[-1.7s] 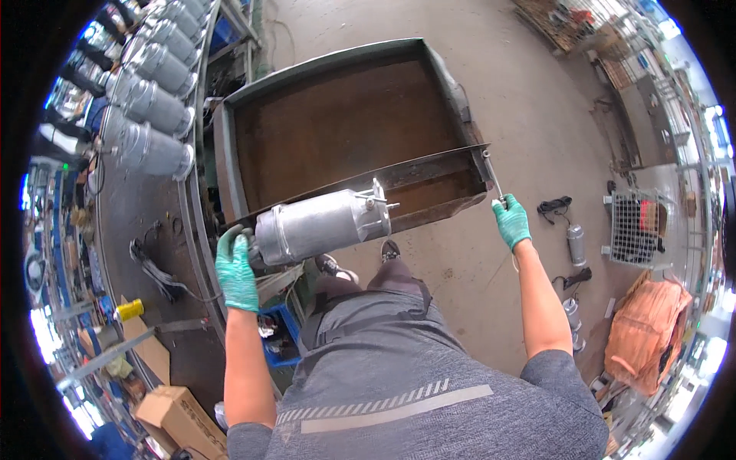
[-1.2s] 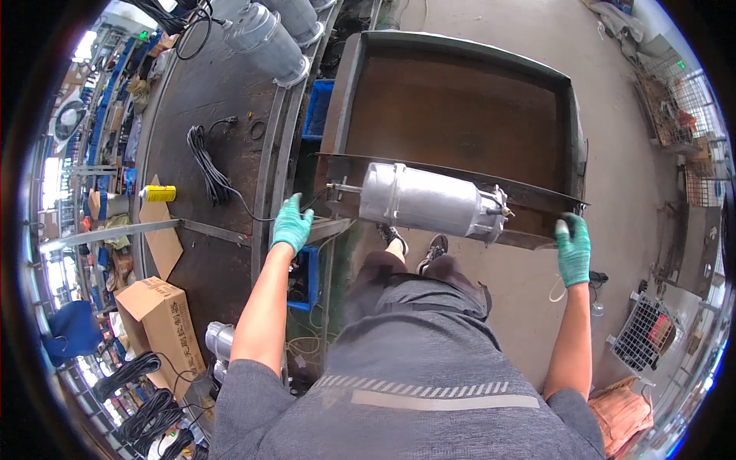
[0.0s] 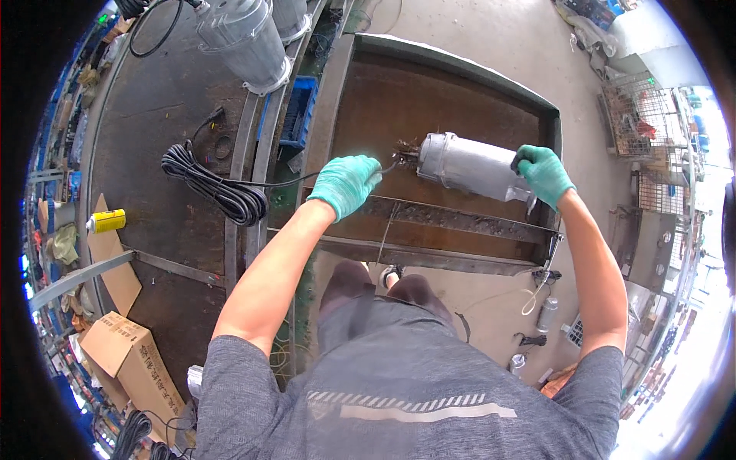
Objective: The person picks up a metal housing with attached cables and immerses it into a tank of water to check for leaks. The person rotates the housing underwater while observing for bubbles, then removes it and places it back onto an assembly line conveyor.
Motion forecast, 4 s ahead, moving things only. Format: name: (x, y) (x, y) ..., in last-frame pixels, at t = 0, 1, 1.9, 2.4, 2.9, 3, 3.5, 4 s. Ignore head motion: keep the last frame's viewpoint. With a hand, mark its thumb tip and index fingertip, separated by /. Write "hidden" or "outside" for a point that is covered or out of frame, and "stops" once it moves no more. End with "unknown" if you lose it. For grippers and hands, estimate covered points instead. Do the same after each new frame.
silver metal pump housing: (474, 167) (437, 157) stops
black tube with metal valve tip: (406, 153) (373, 151) stops
left hand: (377, 175)/(371, 171) (366, 164)/(353, 173) (363, 162)/(351, 172) (362, 161)/(349, 172) stops
right hand: (521, 165)/(515, 167) (491, 169)/(488, 164) (490, 168)/(491, 162) (536, 195)/(536, 195) (539, 193)/(538, 203) stops

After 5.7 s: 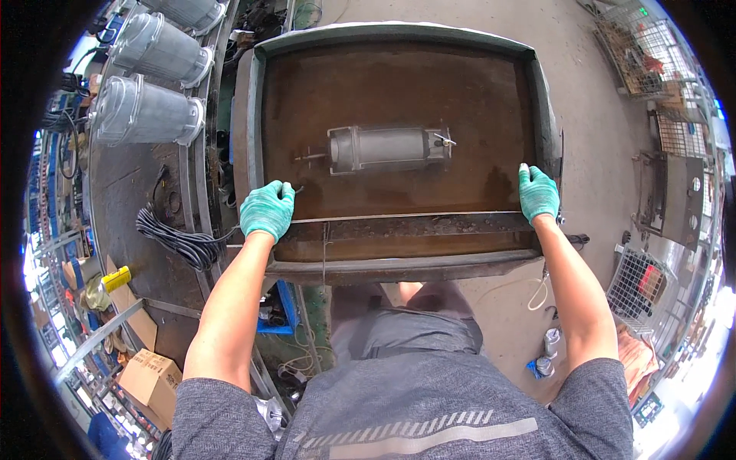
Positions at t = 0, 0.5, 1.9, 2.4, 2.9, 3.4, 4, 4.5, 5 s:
right hand: (524, 165)/(528, 174) (524, 165)/(528, 174) (523, 165)/(527, 176) (523, 165)/(527, 176) (524, 164)/(527, 175) (524, 164)/(529, 175) (493, 150)/(502, 152) (456, 144)/(465, 141) (460, 145)/(465, 142)

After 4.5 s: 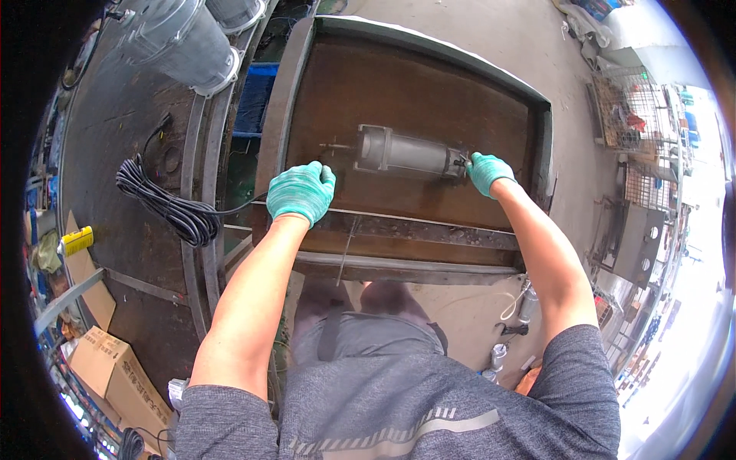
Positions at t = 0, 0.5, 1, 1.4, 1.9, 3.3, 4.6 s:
silver metal pump housing: (409, 155) (409, 155) (412, 156) (415, 160) (469, 193) (399, 266) (402, 263)
black tube with metal valve tip: (336, 146) (335, 146) (338, 148) (343, 161) (360, 198) (304, 271) (314, 243)
left hand: (325, 168)/(315, 179) (329, 170)/(315, 178) (326, 165)/(310, 172) (326, 160)/(311, 168) (323, 151)/(312, 158) (232, 320)/(231, 299) (310, 237)/(302, 222)
right hand: (469, 166)/(476, 166) (473, 168)/(476, 166) (467, 159)/(471, 159) (466, 165)/(458, 161) (528, 168)/(526, 169) (476, 266)/(468, 260) (476, 270)/(485, 257)

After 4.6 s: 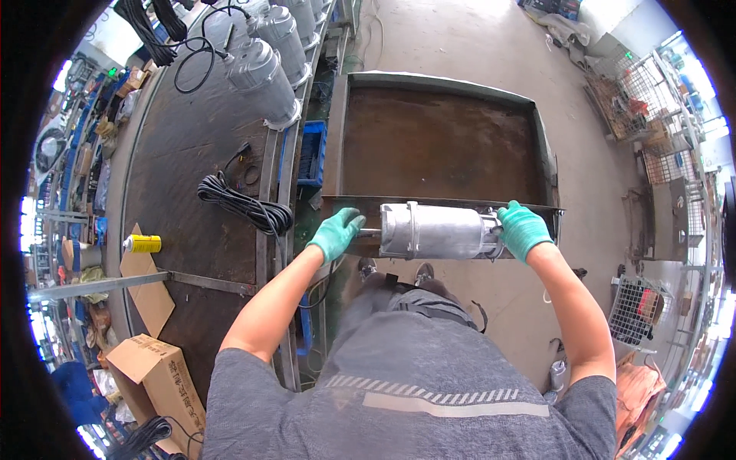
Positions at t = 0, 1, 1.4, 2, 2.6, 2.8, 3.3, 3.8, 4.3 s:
black tube with metal valve tip: (368, 232) (367, 233) (368, 232) (365, 232) (349, 214) (342, 209) stops
left hand: (365, 225)/(357, 218) (358, 232)/(357, 223) (360, 236)/(360, 220) (352, 228)/(354, 230) (335, 205)/(337, 220) (325, 198)/(329, 216) (364, 235)/(360, 228) (395, 243)/(377, 228) (394, 243)/(378, 231)
right hand: (500, 231)/(504, 219) (507, 233)/(504, 231) (492, 233)/(509, 231) (509, 230)/(509, 228) (510, 232)/(511, 217) (512, 232)/(497, 215) (515, 227)/(520, 228) (503, 224)/(514, 224) (508, 226)/(513, 220)

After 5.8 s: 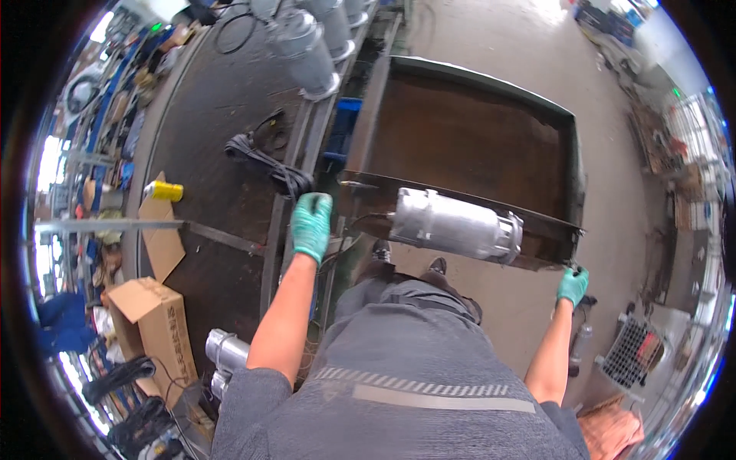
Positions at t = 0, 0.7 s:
coiled black power cable: (271, 167) (249, 180)
left hand: (325, 201)/(322, 202) (246, 174)/(253, 174)
right hand: (568, 264)/(573, 265) (506, 219)/(506, 219)

